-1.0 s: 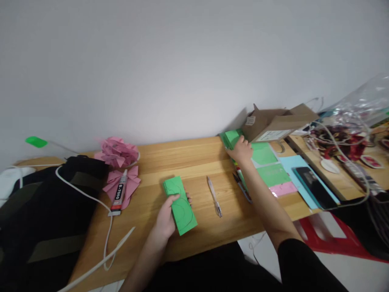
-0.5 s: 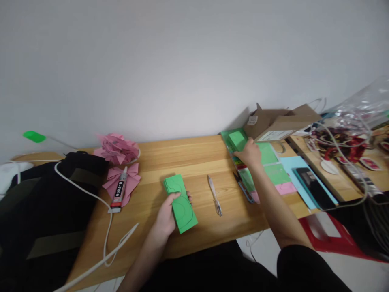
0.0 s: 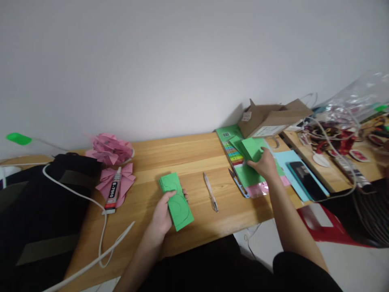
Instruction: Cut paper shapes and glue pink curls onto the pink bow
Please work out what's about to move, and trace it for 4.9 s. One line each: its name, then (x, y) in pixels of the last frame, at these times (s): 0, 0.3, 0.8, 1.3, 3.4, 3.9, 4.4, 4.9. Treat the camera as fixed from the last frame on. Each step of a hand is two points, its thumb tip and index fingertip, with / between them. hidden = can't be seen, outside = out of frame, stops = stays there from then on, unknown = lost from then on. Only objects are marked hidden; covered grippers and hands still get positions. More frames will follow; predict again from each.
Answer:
folded green paper with drawn outline: (177, 203) (177, 202) (177, 202) (178, 203) (178, 202) (175, 201) (173, 200) (170, 199)
thick stack of folded green papers: (249, 149) (243, 145) (243, 144) (241, 143) (221, 146) (224, 148) (221, 144) (216, 140)
right hand: (247, 160)/(259, 146) (242, 157)/(251, 142) (242, 149)/(248, 149) (235, 147)/(242, 146) (209, 148)/(212, 144) (210, 149)/(213, 146) (211, 148)/(216, 142) (204, 147)/(208, 139)

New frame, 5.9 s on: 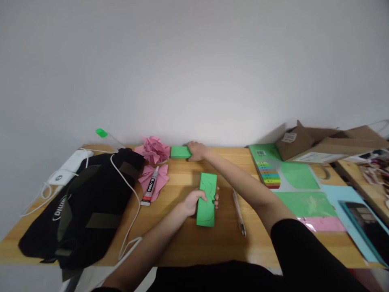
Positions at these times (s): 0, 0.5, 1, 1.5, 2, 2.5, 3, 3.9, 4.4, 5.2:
left hand: (210, 187)/(217, 190) (210, 187)/(217, 189) (210, 186)/(217, 189) (210, 186)/(217, 188) (207, 199)/(214, 190) (208, 193)/(213, 188) (208, 190)/(212, 189) (209, 188)/(214, 189) (207, 201)/(216, 189) (213, 188)/(221, 190)

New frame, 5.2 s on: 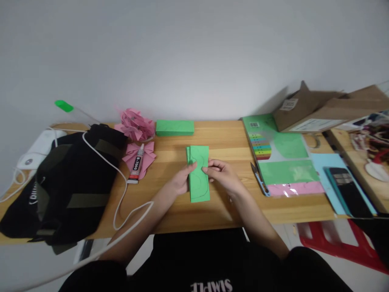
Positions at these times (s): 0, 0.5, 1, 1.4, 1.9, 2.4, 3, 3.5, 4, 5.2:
folded green paper with drawn outline: (199, 174) (232, 136) (211, 137) (208, 137) (209, 137) (214, 134) (224, 153) (193, 159) (197, 116) (204, 122)
stack of folded green papers: (198, 174) (232, 136) (212, 138) stops
left hand: (202, 162)/(210, 164) (230, 134)/(229, 136) (211, 139)/(208, 139) (207, 144)/(203, 137) (209, 143)/(203, 137) (207, 142)/(203, 137) (217, 139)/(209, 159) (188, 146)/(191, 150) (198, 105)/(202, 109) (207, 109)/(208, 114)
right hand: (201, 168)/(206, 171) (234, 128)/(231, 130) (213, 127)/(212, 128) (210, 132)/(211, 134) (212, 131)/(213, 131) (216, 123)/(217, 123) (231, 150)/(228, 145) (222, 140)/(221, 136) (208, 113)/(208, 114) (208, 111)/(205, 115)

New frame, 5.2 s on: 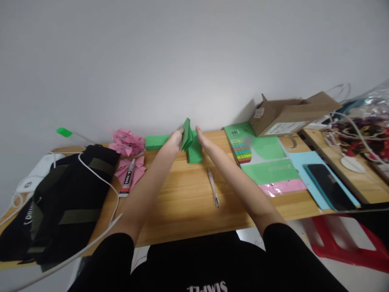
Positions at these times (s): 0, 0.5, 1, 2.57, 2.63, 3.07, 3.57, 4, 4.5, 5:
folded green paper with drawn outline: (187, 135) (183, 153) (180, 155) hidden hidden (171, 208) (172, 193) (165, 150) (170, 129) (184, 125)
white pen: (213, 187) (213, 187) (213, 187) (222, 178) (230, 178) (233, 178) (237, 178) stops
blue-handled thread snips: hidden (238, 179) (238, 179) (214, 183) (222, 183) (209, 202) (211, 205) hidden hidden (212, 112)
left hand: (188, 124)/(191, 127) (185, 141)/(190, 145) (178, 145)/(185, 146) unknown

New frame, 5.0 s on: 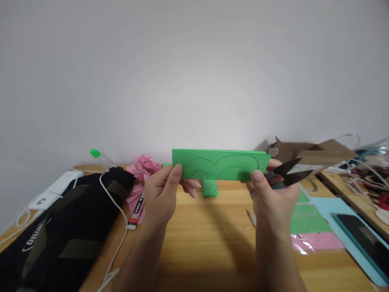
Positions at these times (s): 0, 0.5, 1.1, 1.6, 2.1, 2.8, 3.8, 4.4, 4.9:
folded green paper with drawn outline: (219, 165) (218, 172) (203, 180) (196, 177) (187, 179) (192, 173) (162, 164) (170, 171) (171, 171)
blue-handled thread snips: (283, 176) (294, 182) (283, 189) (278, 190) (267, 190) (267, 188) (210, 205) (220, 201) (220, 200)
left hand: (182, 166)/(191, 183) (182, 180)/(192, 193) (208, 187)/(214, 207) (203, 184)/(207, 202) (212, 184)/(212, 201) (209, 180)/(208, 201) (180, 165)/(186, 177) (191, 171)/(198, 180) (193, 170)/(198, 194)
right hand: (249, 168)/(252, 162) (256, 168)/(263, 171) (251, 177)/(246, 178) (240, 181)/(244, 183) (230, 183)/(237, 185) (233, 178)/(236, 184) (207, 197)/(206, 222) (221, 187)/(213, 212) (219, 186)/(214, 212)

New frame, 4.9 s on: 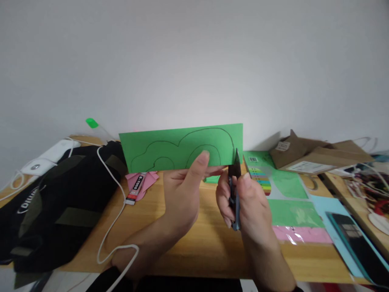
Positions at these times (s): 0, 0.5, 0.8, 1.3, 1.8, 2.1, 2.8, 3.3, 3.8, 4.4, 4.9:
folded green paper with drawn outline: (183, 148) (183, 149) (183, 149) (183, 149) (184, 148) (185, 148) (185, 149) (185, 149) (187, 149) (187, 149) (191, 151)
blue-handled thread snips: (235, 188) (235, 188) (235, 188) (234, 188) (234, 187) (235, 187) (235, 187) (236, 187) (237, 189) (239, 190) (243, 188)
left hand: (213, 149)/(212, 179) (217, 152)/(214, 164) (215, 150)/(215, 166) (216, 149)/(217, 163) (216, 149)/(216, 156) (214, 150)/(215, 158) (217, 148)/(215, 162) (217, 149)/(218, 172) (214, 147)/(215, 168) (211, 152)/(214, 162) (216, 156)/(218, 165)
right hand: (239, 173)/(225, 200) (239, 171)/(227, 200) (238, 172)/(226, 200) (238, 171)/(226, 199) (239, 173)/(227, 200) (238, 172)/(228, 202) (237, 172)/(229, 203) (237, 173)/(232, 204) (240, 176)/(234, 206) (241, 174)/(234, 204) (250, 176)/(236, 204)

